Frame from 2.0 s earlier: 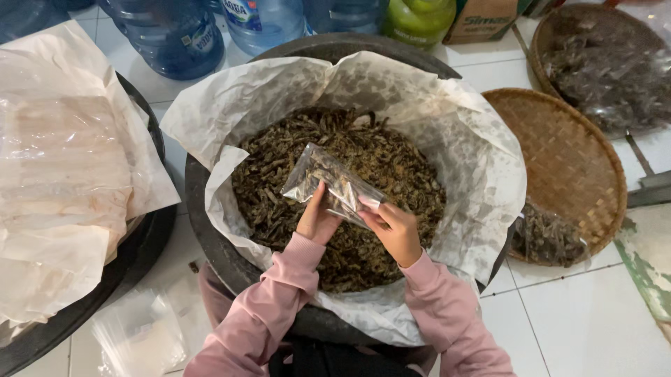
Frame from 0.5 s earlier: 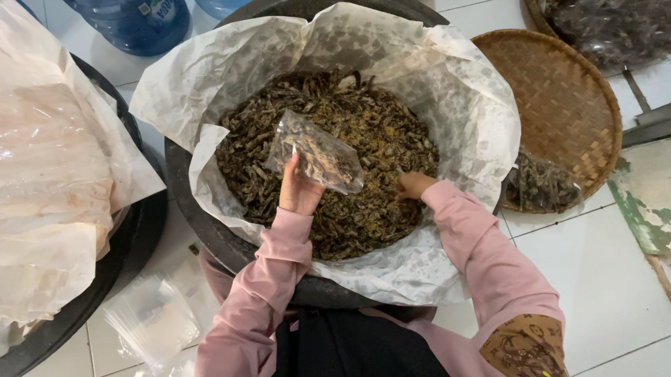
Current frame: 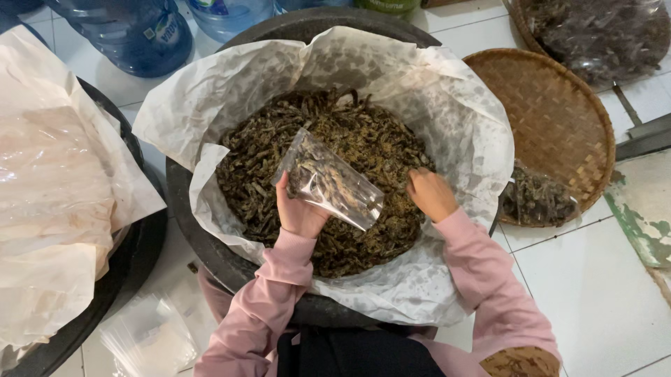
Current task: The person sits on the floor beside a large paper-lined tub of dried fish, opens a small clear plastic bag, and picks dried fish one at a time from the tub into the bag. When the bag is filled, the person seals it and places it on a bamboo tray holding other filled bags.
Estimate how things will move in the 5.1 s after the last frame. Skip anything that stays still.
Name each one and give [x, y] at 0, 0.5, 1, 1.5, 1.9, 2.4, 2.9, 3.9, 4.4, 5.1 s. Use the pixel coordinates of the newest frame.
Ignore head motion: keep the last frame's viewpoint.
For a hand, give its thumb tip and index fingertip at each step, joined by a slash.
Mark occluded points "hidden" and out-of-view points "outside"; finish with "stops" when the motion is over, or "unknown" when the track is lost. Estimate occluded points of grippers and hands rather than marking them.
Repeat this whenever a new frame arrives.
small clear plastic bag: [328, 180] [327, 176] [330, 178] [336, 183] [334, 186] [331, 180] [335, 162] [328, 157] [321, 157] [322, 154]
long pale dried fish: hidden [415, 210] [372, 188] [368, 187] [370, 191] [356, 185] hidden hidden hidden hidden
left hand: [282, 174]/[318, 160] [286, 173]/[319, 160] [296, 174]/[327, 164] [310, 178]/[327, 167] [310, 177]/[328, 171] [311, 177]/[329, 171] [316, 153]/[333, 149] [305, 152]/[321, 147] [305, 153]/[315, 146] [318, 156]/[320, 146]
right hand: [411, 184]/[412, 181] [452, 208]/[446, 199] [401, 197]/[404, 185] [391, 207]/[394, 197] [395, 205]/[401, 194] [378, 190]/[391, 184] [374, 172]/[383, 160] [371, 173]/[377, 167] [358, 181]/[362, 159] [364, 176]/[367, 159]

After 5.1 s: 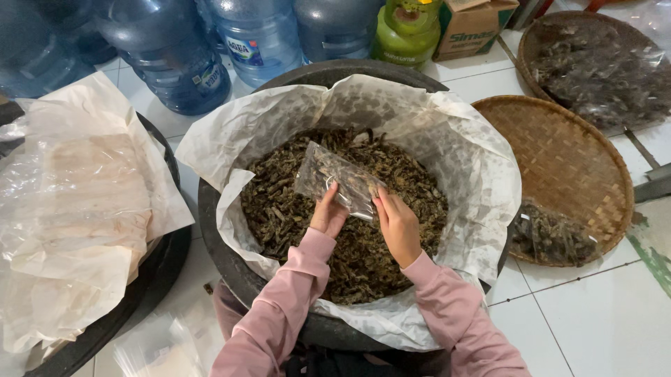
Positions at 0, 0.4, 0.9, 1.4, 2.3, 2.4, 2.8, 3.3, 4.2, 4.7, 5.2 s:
small clear plastic bag: [339, 181] [341, 182] [343, 183] [345, 187] [346, 194] [345, 192] [343, 190] [343, 188] [343, 187] [346, 187] [375, 175]
left hand: [334, 184]/[337, 175] [339, 188]/[340, 180] [343, 189]/[343, 183] [339, 188]/[348, 185] [341, 191]/[348, 190] [340, 190]/[349, 190] [340, 189]/[347, 186] [340, 189]/[351, 187] [342, 190]/[343, 183] [346, 193]/[343, 182] [330, 183]/[345, 176]
right hand: [377, 202]/[380, 186] [381, 200]/[378, 186] [380, 203]/[381, 183] [370, 203]/[371, 183] [370, 207]/[373, 191] [371, 207]/[373, 191] [379, 196]/[375, 185] [370, 204]/[371, 186] [370, 200]/[374, 202] [369, 198]/[368, 196] [409, 187]/[394, 187]

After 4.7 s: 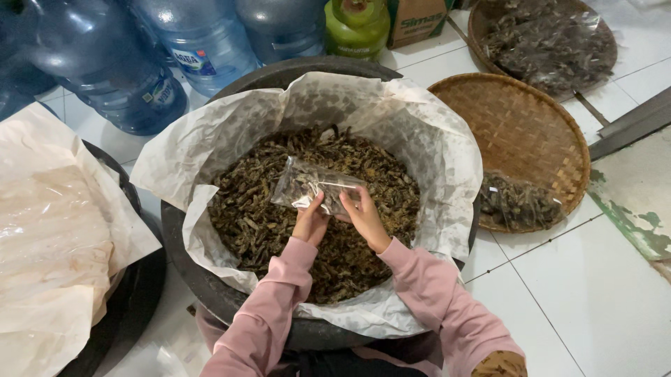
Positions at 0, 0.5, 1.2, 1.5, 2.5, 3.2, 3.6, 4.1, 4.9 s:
small clear plastic bag: [318, 188] [345, 173] [569, 185] [556, 186] [541, 198] stops
left hand: [320, 194]/[316, 183] [302, 187]/[317, 177] [283, 207]/[292, 202] [264, 212]/[271, 209] [221, 235]/[231, 225] [227, 285]/[223, 278] [226, 283]/[222, 276] [228, 281]/[223, 275] [215, 286]/[213, 282]
right hand: [343, 196]/[343, 194] [380, 179]/[366, 181] [599, 192]/[584, 194] [587, 184]/[574, 188] [571, 194]/[594, 204] [400, 275]/[395, 267] [387, 270]/[384, 264] [385, 270]/[381, 263] [400, 298]/[389, 278]

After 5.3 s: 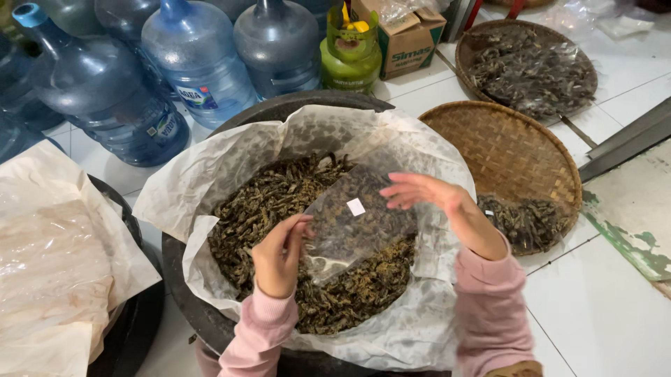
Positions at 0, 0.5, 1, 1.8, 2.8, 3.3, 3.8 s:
small clear plastic bag: [356, 222] [339, 258] [329, 252] [323, 230] [316, 216] [324, 224] [318, 223]
left hand: [303, 226]/[307, 214] [326, 232]/[328, 220] [319, 229]/[320, 227] [314, 227]/[309, 220] [292, 218]/[244, 206] [330, 235]/[301, 194] [320, 223]/[298, 187]
right hand: [453, 203]/[396, 176] [350, 210]/[346, 208] [335, 211]/[335, 203] [337, 214]/[335, 213] [316, 232]/[304, 209] [312, 238]/[303, 215] [315, 243]/[308, 210]

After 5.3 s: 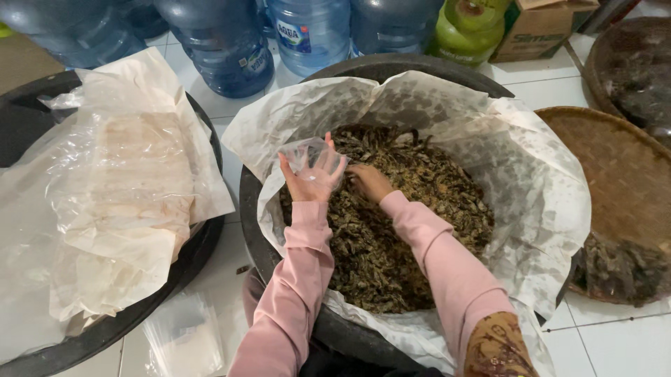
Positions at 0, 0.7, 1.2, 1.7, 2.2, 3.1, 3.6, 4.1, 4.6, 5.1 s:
small clear plastic bag: [311, 161] [311, 163] [327, 165] [367, 178] [374, 184] [353, 177] [374, 189] [380, 188] [367, 186] [341, 176]
small dried fish: hidden hidden [400, 150] [393, 178] [411, 189] [399, 177] [386, 188] [381, 179] [357, 175] hidden
left hand: [280, 155]/[307, 139] [279, 156]/[304, 142] [297, 152]/[318, 141] [341, 161]/[356, 161] [346, 162]/[365, 162] [328, 158]/[348, 155] [356, 165]/[372, 157] [361, 178]/[377, 150] [329, 161]/[349, 146] [295, 156]/[314, 142]
right hand: [347, 176]/[340, 165] [326, 157]/[332, 161] [398, 145]/[402, 130] [408, 198]/[410, 185] [422, 188]/[425, 183] [409, 177]/[411, 175] [410, 221]/[403, 197] [392, 216]/[387, 196] [393, 225]/[375, 205] [365, 204]/[363, 196]

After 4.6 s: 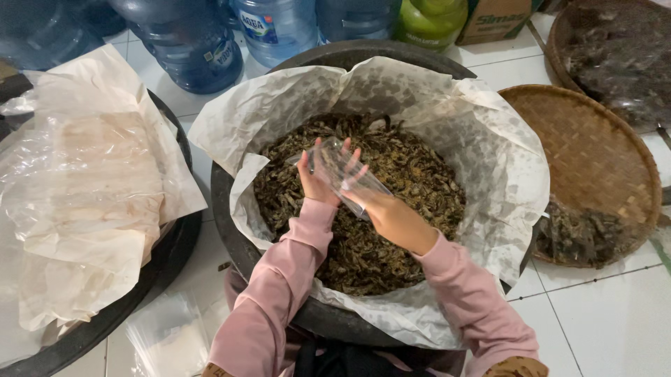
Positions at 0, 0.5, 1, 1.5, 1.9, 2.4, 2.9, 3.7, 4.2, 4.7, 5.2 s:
small clear plastic bag: [342, 175] [316, 166] [317, 166] [319, 165] [325, 165] [337, 169] [336, 172] [318, 166] [317, 163] [313, 159] [331, 166]
small dried fish: hidden hidden hidden [372, 169] [345, 174] [334, 160] hidden hidden hidden hidden hidden
small dried fish: hidden hidden hidden hidden hidden hidden hidden hidden [382, 152] [367, 158] [340, 166]
left hand: [302, 152]/[322, 136] [267, 149]/[287, 134] [271, 149]/[290, 135] [273, 148]/[291, 134] [287, 145]/[306, 132] [307, 146]/[328, 136] [296, 143]/[318, 144] [274, 142]/[297, 139] [272, 143]/[304, 139] [268, 148]/[298, 140] [290, 142]/[310, 137]
right hand: [369, 211]/[350, 193] [344, 193]/[341, 186] [315, 192]/[313, 171] [381, 175]/[382, 166] [357, 190]/[357, 176] [339, 181]/[345, 174] [362, 197]/[349, 190] [346, 214]/[338, 211] [404, 150]/[404, 142] [387, 158]/[390, 151] [363, 179]/[353, 171]

